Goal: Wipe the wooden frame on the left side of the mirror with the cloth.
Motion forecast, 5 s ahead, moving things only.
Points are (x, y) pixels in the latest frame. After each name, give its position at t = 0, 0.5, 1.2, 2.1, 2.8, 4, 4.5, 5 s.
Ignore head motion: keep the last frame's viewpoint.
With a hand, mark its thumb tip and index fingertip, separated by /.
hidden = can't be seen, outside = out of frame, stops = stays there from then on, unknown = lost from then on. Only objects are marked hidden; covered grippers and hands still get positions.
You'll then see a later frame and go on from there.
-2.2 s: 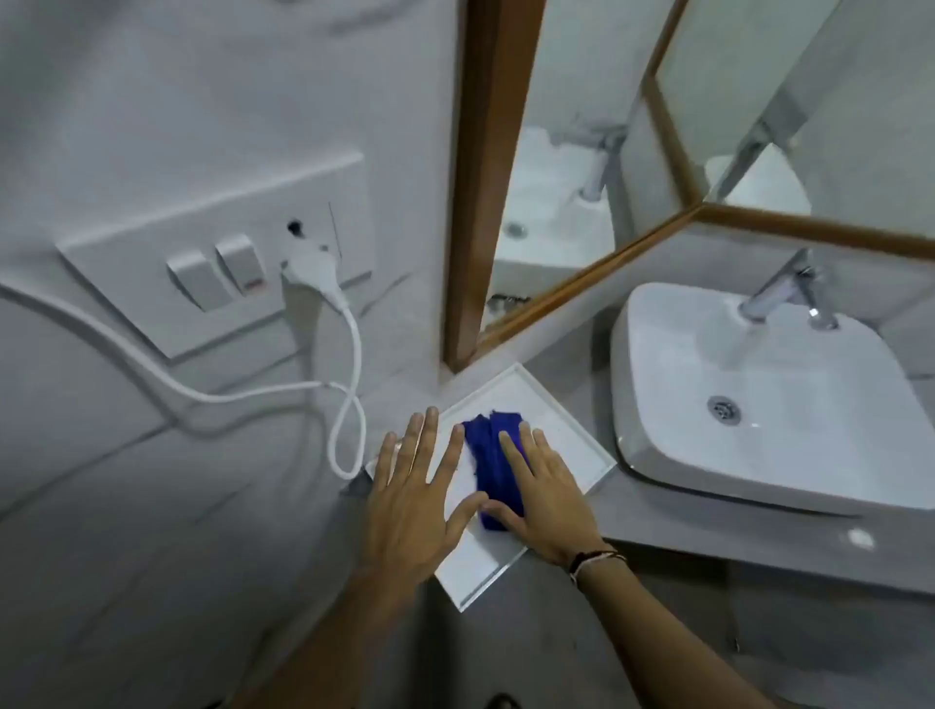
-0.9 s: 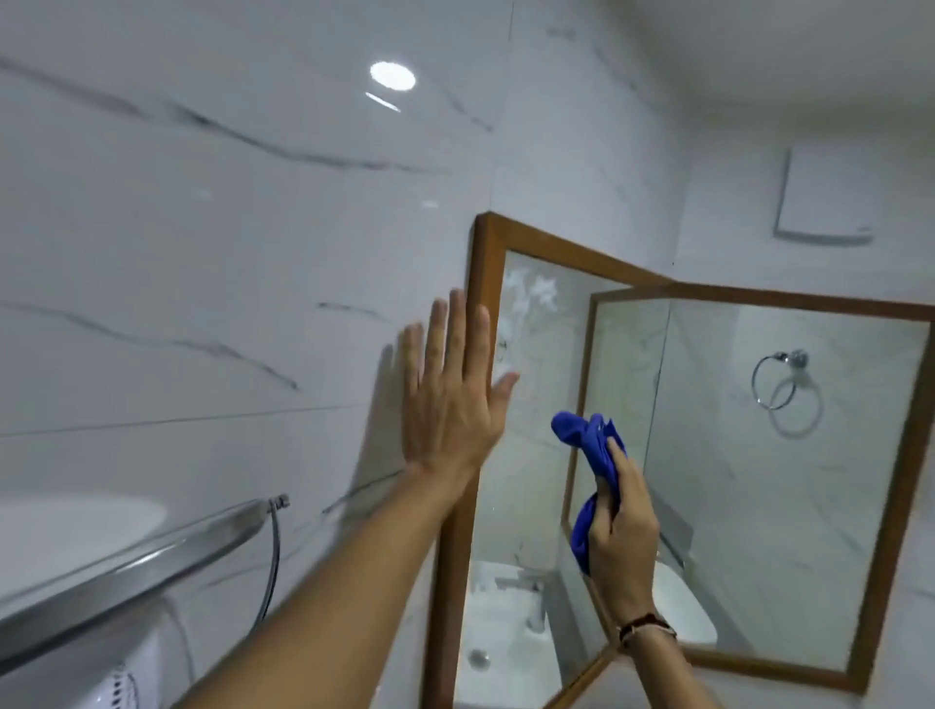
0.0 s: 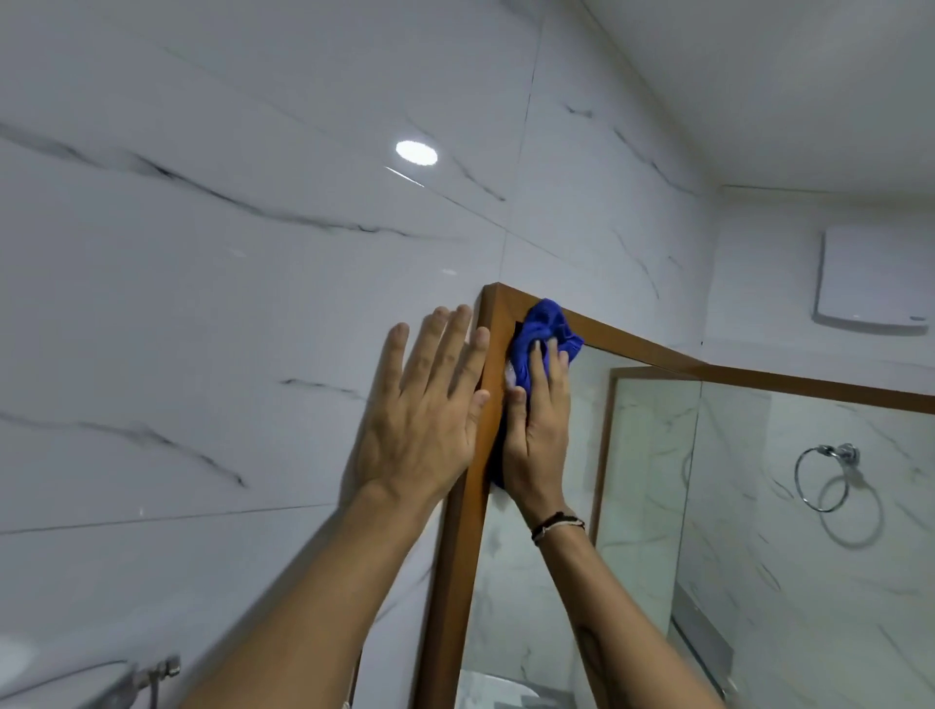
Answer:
blue cloth: (539, 344) (518, 441) (530, 359) (579, 374) (524, 398) (517, 444) (525, 370) (512, 500)
left hand: (490, 387)/(478, 311) (485, 388)/(475, 316) (483, 388)/(473, 317) (483, 390)/(473, 318) (483, 391)/(475, 320) (485, 394)/(481, 325) stops
right hand: (515, 384)/(537, 344) (496, 471)/(521, 422) (509, 405)/(529, 365) (580, 380)/(592, 358) (504, 445)/(520, 397) (492, 496)/(516, 444) (495, 413)/(524, 371) (485, 541)/(510, 486)

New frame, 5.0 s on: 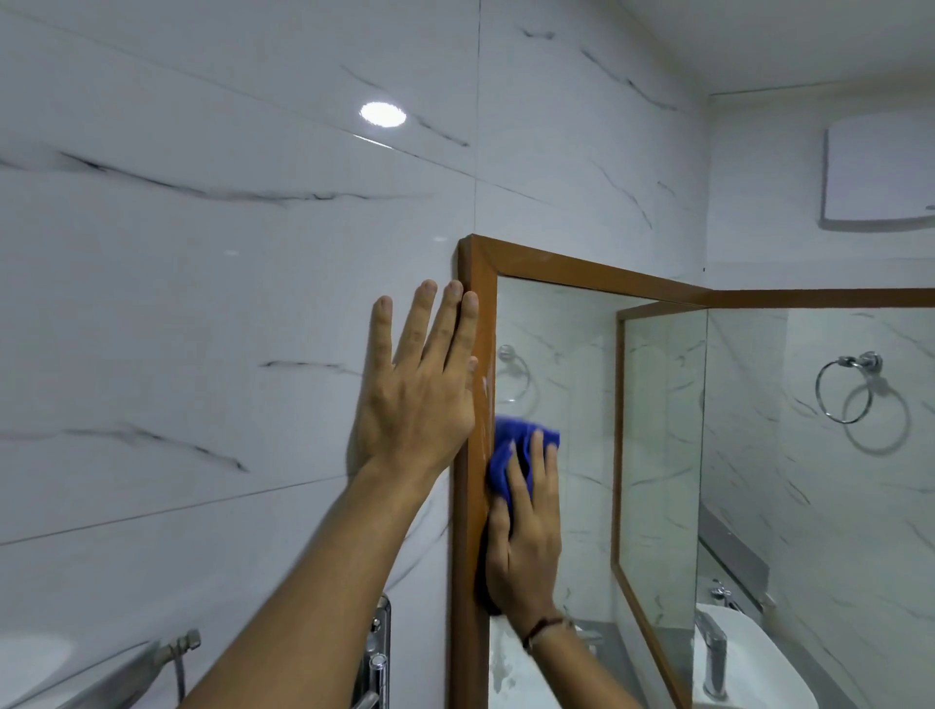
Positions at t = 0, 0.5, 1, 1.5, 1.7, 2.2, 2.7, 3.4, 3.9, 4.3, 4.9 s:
blue cloth: (519, 452) (530, 311) (532, 411) (516, 566) (533, 460) (519, 447) (515, 538) (515, 613) outside outside outside
left hand: (478, 357)/(462, 285) (478, 360)/(457, 288) (498, 384)/(460, 297) (494, 452)/(459, 371) (491, 463)/(456, 387) (477, 457)/(455, 393) (476, 459)/(451, 397) (473, 523)/(443, 465) (469, 559)/(441, 506) unknown
right hand: (498, 494)/(514, 438) (507, 345)/(530, 309) (517, 441)/(540, 397) (504, 594)/(518, 537) (521, 496)/(538, 447) (502, 486)/(512, 434) (495, 602)/(511, 545) (501, 649)/(516, 590) outside unknown

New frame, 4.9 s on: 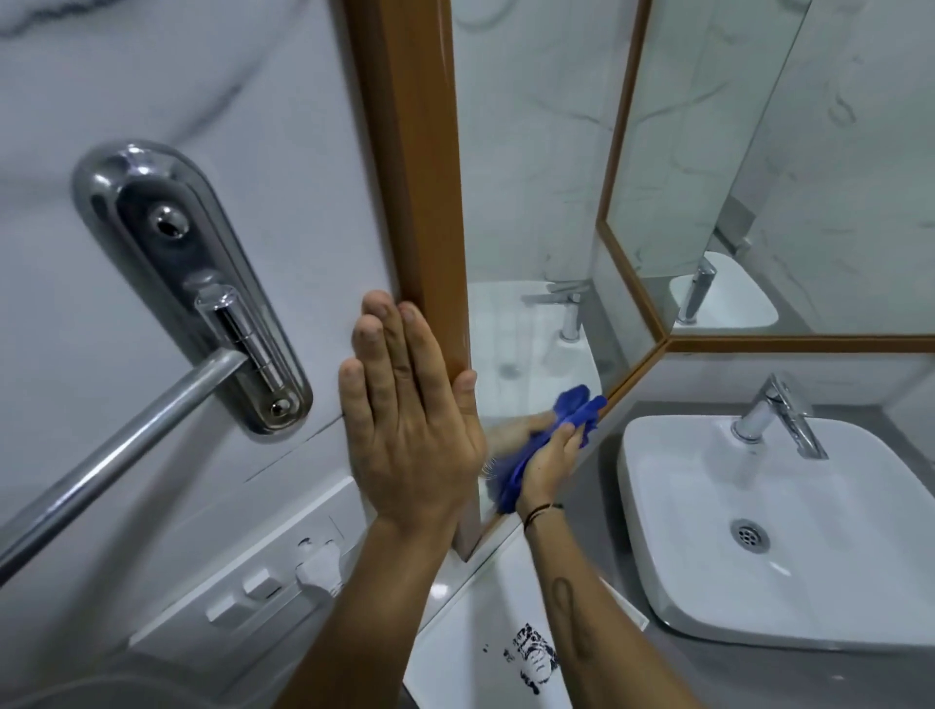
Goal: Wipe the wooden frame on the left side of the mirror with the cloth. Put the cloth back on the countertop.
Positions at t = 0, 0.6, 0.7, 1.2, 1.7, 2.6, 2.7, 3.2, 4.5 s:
blue cloth: (552, 437) (518, 474) (558, 437) (501, 423) (505, 247) (529, 458) (557, 432) (552, 442) (511, 608)
left hand: (457, 362)/(386, 308) (457, 370)/(387, 321) (461, 373)/(389, 322) (414, 366)/(382, 283) (409, 341)/(380, 247) (425, 382)/(390, 309) (442, 380)/(393, 313) (460, 374)/(397, 320) (486, 653)/(446, 593)
right hand: (560, 439)/(569, 431) (540, 446)/(555, 434) (572, 421)/(581, 413) (474, 459)/(507, 407) (468, 330)/(491, 252) (554, 428)/(570, 417) (584, 408)/(595, 400) (567, 422)/(582, 410) (509, 658)/(509, 600)

